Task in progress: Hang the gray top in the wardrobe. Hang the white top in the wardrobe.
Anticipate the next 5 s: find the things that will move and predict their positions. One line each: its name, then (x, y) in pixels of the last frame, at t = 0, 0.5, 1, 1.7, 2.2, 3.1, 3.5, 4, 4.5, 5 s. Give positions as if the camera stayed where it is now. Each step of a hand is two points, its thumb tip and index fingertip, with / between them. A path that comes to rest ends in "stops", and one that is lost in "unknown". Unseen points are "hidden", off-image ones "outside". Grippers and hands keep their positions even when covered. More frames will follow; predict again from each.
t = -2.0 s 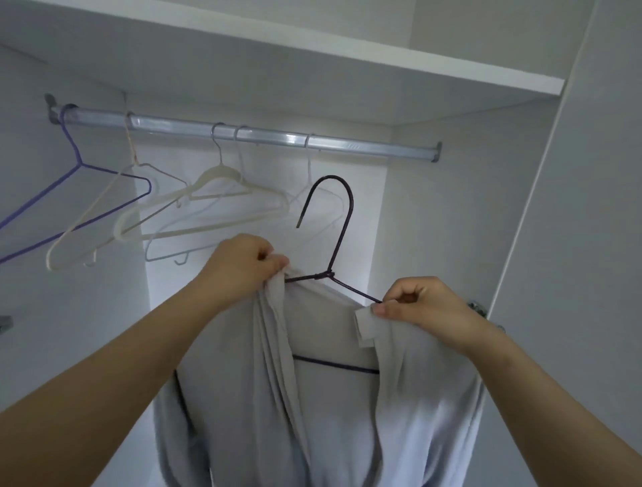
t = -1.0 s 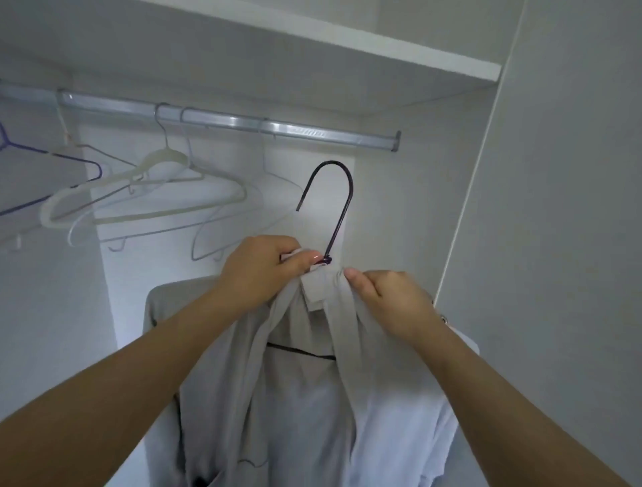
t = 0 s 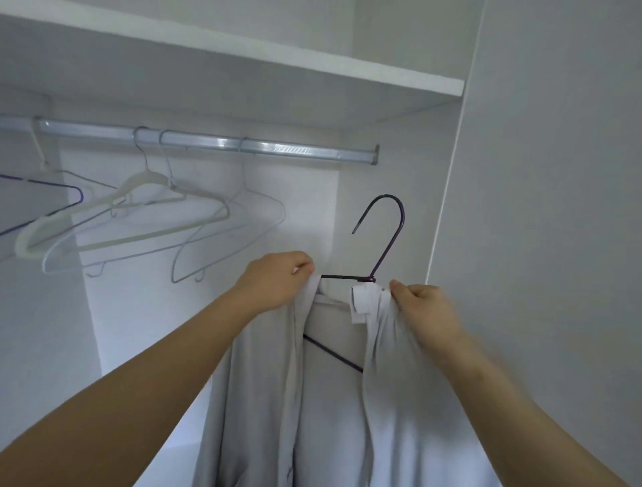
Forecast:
light gray cardigan top: (341, 397) (339, 295) (327, 250) (342, 293) (342, 293) hidden hidden hidden hidden hidden
dark wire hanger: (370, 279) (353, 199) (345, 176) (352, 195) (352, 195) hidden hidden hidden hidden hidden
left hand: (310, 261)/(312, 269) (315, 226)/(315, 223) (303, 197)/(307, 198) (333, 233)/(337, 237) (443, 407)/(453, 423) unknown
right hand: (391, 278)/(416, 303) (365, 214)/(363, 214) (355, 185)/(348, 187) (369, 216)/(368, 218) (469, 437)/(453, 429) unknown

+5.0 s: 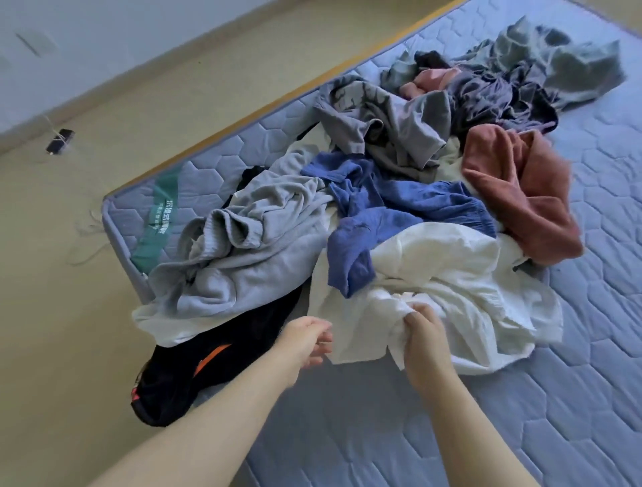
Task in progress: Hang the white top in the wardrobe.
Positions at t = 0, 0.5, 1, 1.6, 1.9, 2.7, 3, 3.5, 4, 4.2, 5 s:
white collared shirt: (446, 291) (376, 335) (37, 351) outside outside hidden outside outside outside outside hidden
left hand: (327, 325)/(334, 327) (304, 371)/(314, 380) outside outside unknown
right hand: (397, 312)/(395, 311) (287, 433)/(279, 439) (128, 368)/(228, 272) outside outside unknown

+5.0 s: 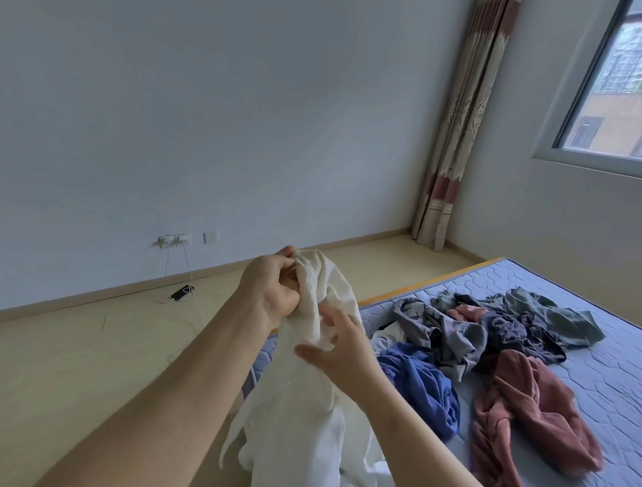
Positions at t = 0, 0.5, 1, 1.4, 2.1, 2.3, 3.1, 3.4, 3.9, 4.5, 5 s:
white collared shirt: (306, 392) (338, 399) (308, 394) (263, 397) hidden hidden hidden hidden hidden hidden hidden
left hand: (300, 263)/(302, 246) (364, 336)/(362, 283) (275, 258)/(283, 252) (173, 315)/(169, 307) unknown
right hand: (294, 343)/(307, 309) (353, 279)/(345, 282) (316, 353)/(321, 362) (288, 303)/(287, 317) unknown

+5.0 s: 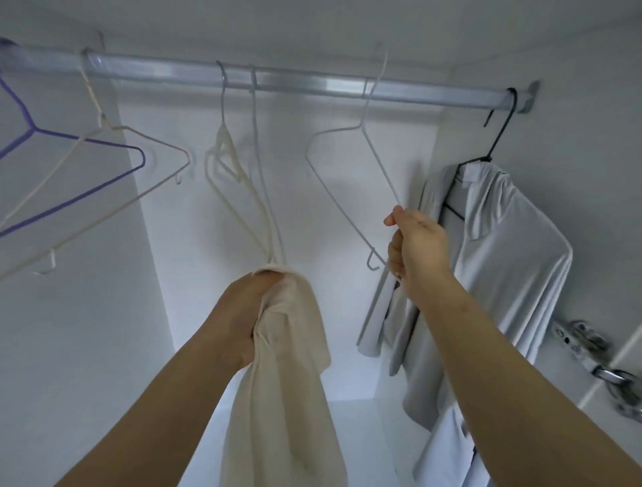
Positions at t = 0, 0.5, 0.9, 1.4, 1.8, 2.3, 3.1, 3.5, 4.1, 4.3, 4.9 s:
white collared shirt: (286, 387) (340, 407) (350, 389) (371, 432) (331, 399) (296, 391) (351, 418) (360, 410) (335, 419) (319, 428) (260, 384)
thin white hanger: (361, 136) (379, 195) (368, 255) (426, 335) (499, 348) (505, 376) (462, 333) (488, 319) (460, 320) (427, 320) (364, 272)
left hand: (286, 272)/(295, 282) (335, 293)/(344, 300) (351, 254)/(366, 269) (409, 323)/(419, 333) (328, 264)/(337, 271) (305, 251)/(318, 256) (384, 317)/(411, 322) (316, 288)/(308, 309) (316, 310)/(281, 322) (358, 343)/(345, 320) (301, 259)/(285, 261)
right hand: (396, 209)/(389, 224) (442, 293)/(434, 313) (473, 353)/(477, 380) (410, 351)/(414, 350) (484, 330)/(479, 357) (480, 355)/(509, 398) (427, 323)/(431, 339) (460, 311)/(477, 334) (437, 309)/(430, 332) (399, 318)/(403, 341) (393, 399)/(366, 376)

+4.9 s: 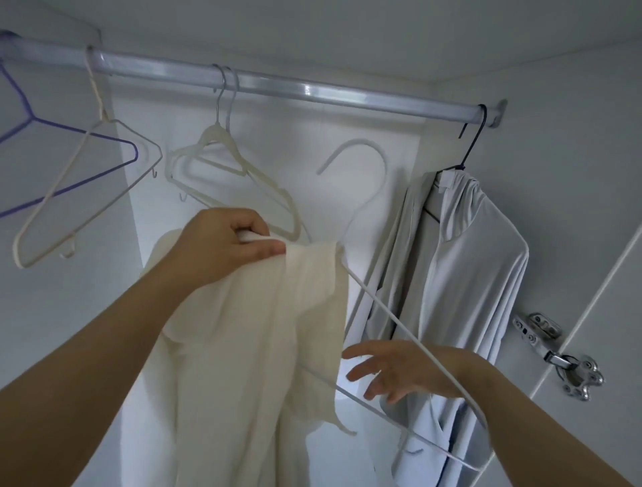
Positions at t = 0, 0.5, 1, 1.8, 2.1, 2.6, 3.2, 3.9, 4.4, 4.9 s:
white collared shirt: (246, 356) (229, 339) (264, 370) (255, 369) (270, 361) (283, 371) (297, 376) (380, 388) (412, 271) (400, 236)
thin white hanger: (343, 261) (307, 208) (286, 251) (297, 234) (301, 220) (326, 242) (349, 259) (410, 283) (425, 149) (422, 137)
left hand: (286, 247)/(272, 248) (248, 207)/(236, 215) (222, 248)/(187, 249) (244, 246)/(204, 261) (245, 243)/(212, 264) (272, 262)/(244, 281) (265, 282)/(253, 283) (336, 298)/(333, 299) (383, 193)/(389, 199) (388, 147)/(387, 152)
right hand: (366, 377)/(343, 357) (294, 386)/(291, 372) (347, 297)/(361, 291) (394, 265)/(386, 263) (349, 281)/(353, 293) (368, 248)/(366, 256) (399, 246)/(422, 296) (457, 314)/(457, 340) (450, 203)/(454, 200) (442, 171)/(437, 173)

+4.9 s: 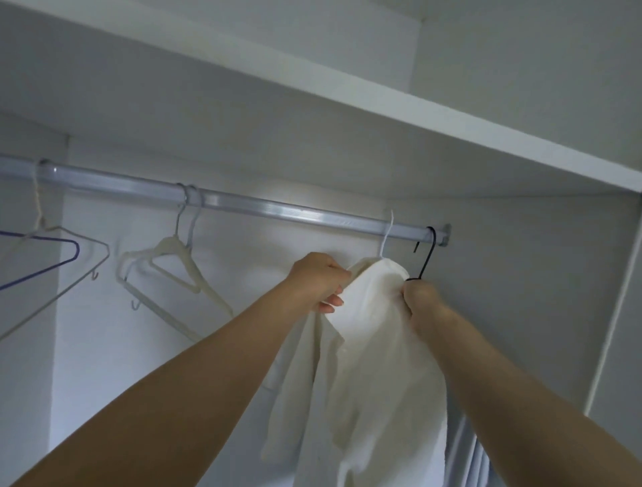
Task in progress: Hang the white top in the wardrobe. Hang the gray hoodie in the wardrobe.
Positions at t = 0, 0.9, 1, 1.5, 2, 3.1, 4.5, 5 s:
white collared shirt: (366, 377) (373, 406) (354, 425) (354, 425) (354, 425) hidden hidden hidden
thin white hanger: (381, 256) (376, 269) (376, 269) (376, 269) hidden hidden hidden hidden
left hand: (350, 271)/(349, 276) (361, 289)/(364, 294) (380, 306)/(383, 311) outside unknown
right hand: (403, 290)/(398, 289) (416, 298)/(417, 303) (421, 322)/(424, 326) outside unknown

